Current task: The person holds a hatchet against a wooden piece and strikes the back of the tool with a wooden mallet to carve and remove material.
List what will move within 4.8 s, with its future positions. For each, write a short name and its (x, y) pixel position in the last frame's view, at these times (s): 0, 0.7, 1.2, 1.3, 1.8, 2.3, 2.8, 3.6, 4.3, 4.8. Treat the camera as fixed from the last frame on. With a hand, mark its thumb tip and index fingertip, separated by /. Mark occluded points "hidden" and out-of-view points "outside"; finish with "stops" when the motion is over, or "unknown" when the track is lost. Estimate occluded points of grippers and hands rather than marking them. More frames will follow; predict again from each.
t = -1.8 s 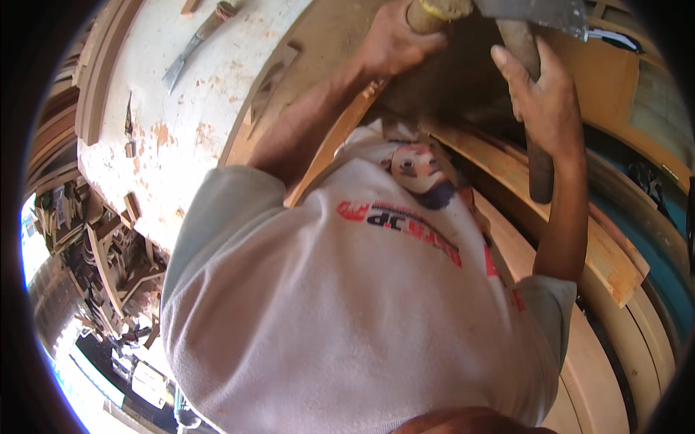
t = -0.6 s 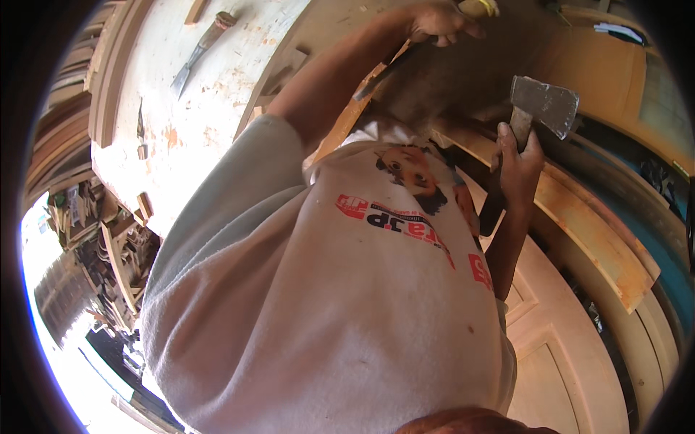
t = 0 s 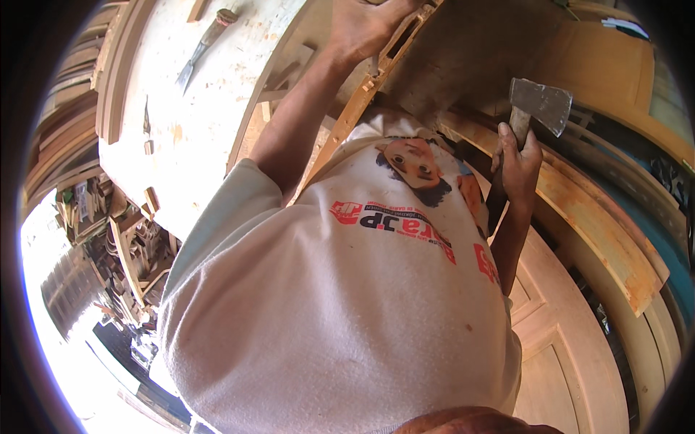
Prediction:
hatchet with wooden handle: (519, 128) (506, 125) (500, 125) (498, 124) (493, 125) (488, 126) (484, 126) (481, 124) (478, 122) (585, 101)
chisel with yellow-banded handle: (375, 16) (342, 25) (334, 30) (334, 31) (330, 31) (332, 35) (332, 37) (330, 40) (331, 40) (375, 35)
left hand: outside outside outside outside outside outside/(332, 6) outside/(330, 6) outside/(331, 8) outside/(337, 8) (408, 26)/(396, 7)
right hand: (502, 124)/(503, 133) (489, 124)/(491, 133) (484, 126)/(488, 134) (482, 127)/(486, 134) (477, 128)/(481, 134) (473, 130)/(480, 138) (470, 131)/(478, 137) (466, 128)/(476, 133) (462, 128)/(475, 130) (543, 95)/(551, 74)

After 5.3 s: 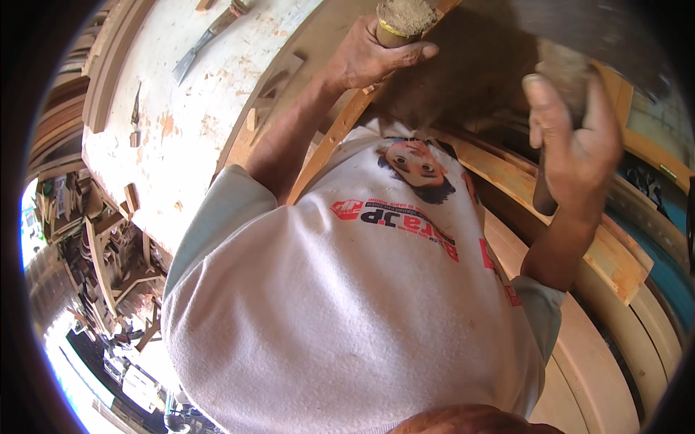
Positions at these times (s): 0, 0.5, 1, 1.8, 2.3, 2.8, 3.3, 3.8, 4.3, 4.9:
hatchet with wooden handle: (565, 74) (520, 78) (528, 107) (516, 105) (507, 108) (503, 107) (498, 108) (495, 109) (504, 59) (542, 56)
chisel with yellow-banded handle: (394, 35) (372, 20) (380, 23) (377, 29) (372, 27) (367, 27) (363, 28) (366, 29) (393, 22) (393, 33)
left hand: (431, 56)/(432, 35) (399, 6)/(387, 16) (409, 18)/(400, 21) (409, 19)/(399, 25) (405, 17)/(392, 22) (396, 16)/(387, 24) (394, 16)/(383, 27) (399, 15)/(388, 28) (419, 14)/(416, 18) (423, 45)/(419, 26)
right hand: (537, 78)/(541, 59) (493, 74)/(504, 67) (505, 103)/(507, 96) (495, 106)/(500, 99) (486, 108)/(493, 97) (482, 108)/(490, 100) (478, 110)/(487, 99) (474, 111)/(484, 102) (479, 63)/(498, 44) (524, 52)/(529, 37)

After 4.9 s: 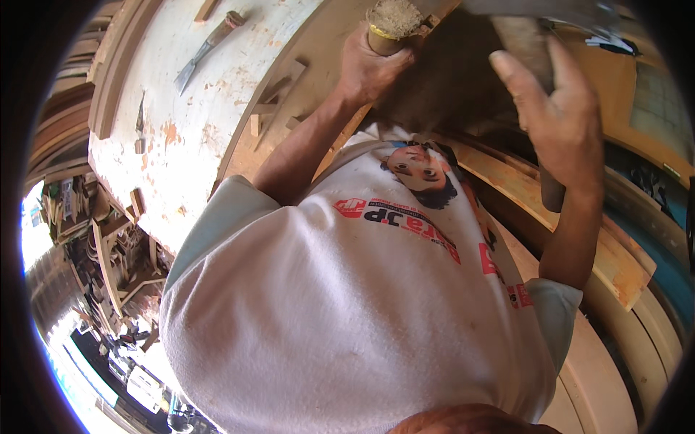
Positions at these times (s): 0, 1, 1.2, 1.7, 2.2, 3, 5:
hatchet with wooden handle: (529, 56) (537, 81) (619, 86) (492, 89) (503, 125) (492, 127) (600, 68)
chisel with yellow-banded handle: (386, 39) (393, 45) (400, 48) (374, 27) (390, 25) (393, 22) (442, 28)
left hand: (415, 50)/(411, 31) (417, 66)/(418, 46) (428, 63)/(428, 42) outside outside (439, 5)/(422, 11) (457, 51)/(467, 33)
right hand: (508, 54)/(517, 37) (512, 78)/(522, 67) (548, 55)/(554, 47) (471, 92)/(486, 86) (483, 122)/(488, 129) (471, 127)/(477, 137) (573, 68)/(572, 70)

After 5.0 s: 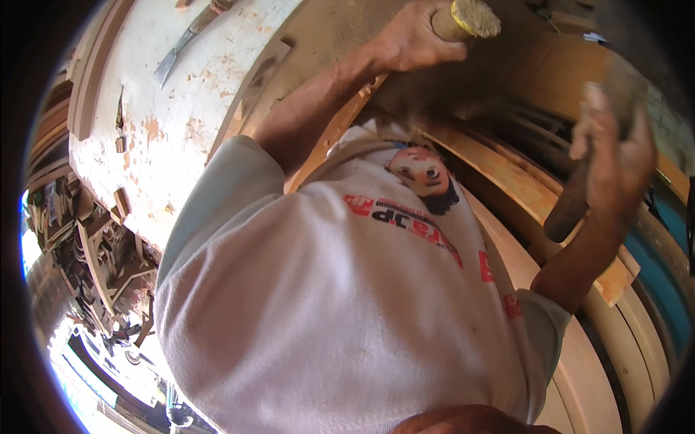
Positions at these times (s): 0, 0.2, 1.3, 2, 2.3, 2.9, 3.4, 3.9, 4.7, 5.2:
hatchet with wooden handle: (617, 100) (655, 110) hidden (508, 68) (509, 52) (497, 35) (524, 51) (527, 85) (520, 94) (516, 97)
chisel with yellow-banded handle: (448, 25) (454, 25) (451, 30) (452, 25) (442, 10) (443, 28) (421, 25) (427, 48) (437, 28) (439, 31)
left hand: (463, 50)/(474, 32) (469, 48)/(475, 30) (460, 55)/(466, 34) (476, 24)/(466, 30) (459, 13)/(454, 23) (484, 29)/(477, 23) outside (477, 12)/(471, 16) (467, 31)/(467, 29) (475, 31)/(474, 25)
right hand: (591, 96)/(586, 93) (633, 116)/(650, 114) unknown

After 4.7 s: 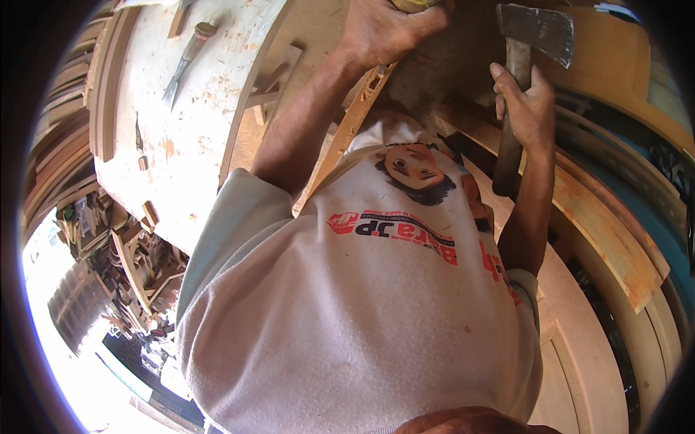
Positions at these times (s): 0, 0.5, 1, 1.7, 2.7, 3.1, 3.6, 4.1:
hatchet with wooden handle: (518, 71) (514, 74) (507, 81) (515, 76) (515, 86) (507, 53) (618, 95) (640, 155)
chisel with yellow-banded handle: (402, 13) (402, 16) (414, 17) (406, 15) (415, 19) (403, 13) (459, 34) (462, 35)
left hand: (435, 9)/(437, 7) (440, 7)/(440, 1) (444, 21)/(446, 11) (439, 7)/outside (442, 21)/(446, 8) (435, 6)/outside (478, 56)/(480, 29) (476, 61)/(486, 34)
right hand: (493, 65)/(501, 74) (488, 70)/(498, 80) (482, 79)/(493, 87) (483, 75)/(495, 77) (487, 82)/(497, 81) (500, 47)/(524, 34) (566, 64)/(581, 68) (587, 110)/(593, 119)

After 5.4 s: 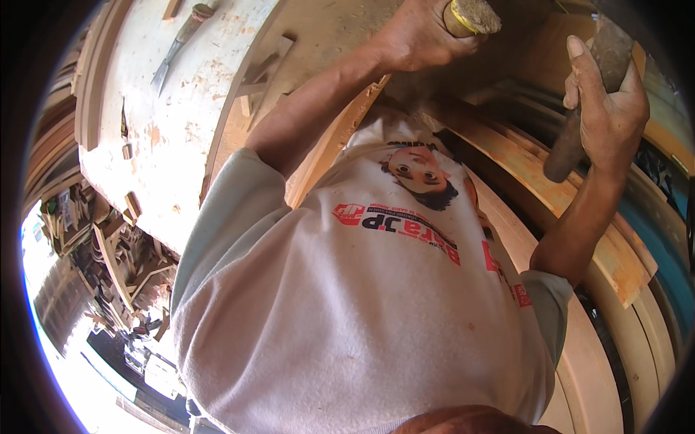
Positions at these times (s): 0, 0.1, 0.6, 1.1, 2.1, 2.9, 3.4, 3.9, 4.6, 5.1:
hatchet with wooden handle: (606, 63) (590, 60) (551, 82) (537, 110) (533, 120) (516, 115) (512, 111) (595, 28) (539, 31) (537, 29)
chisel with yellow-banded handle: (458, 21) (460, 17) (430, 22) (444, 6) (413, 36) (413, 27) (413, 27) (452, 9) stops
left hand: (479, 37)/(485, 20) (483, 33)/(487, 16) (467, 1)/outside outside outside outside outside outside outside outside
right hand: (561, 46)/(568, 48) (555, 42)/(563, 47) (524, 68)/(529, 76) (516, 103)/(523, 111) (515, 112)/(519, 120) (497, 113)/(502, 120) (495, 107)/(501, 116) (578, 9)/(576, 17) (519, 23)/(528, 36) (517, 22)/(526, 34)

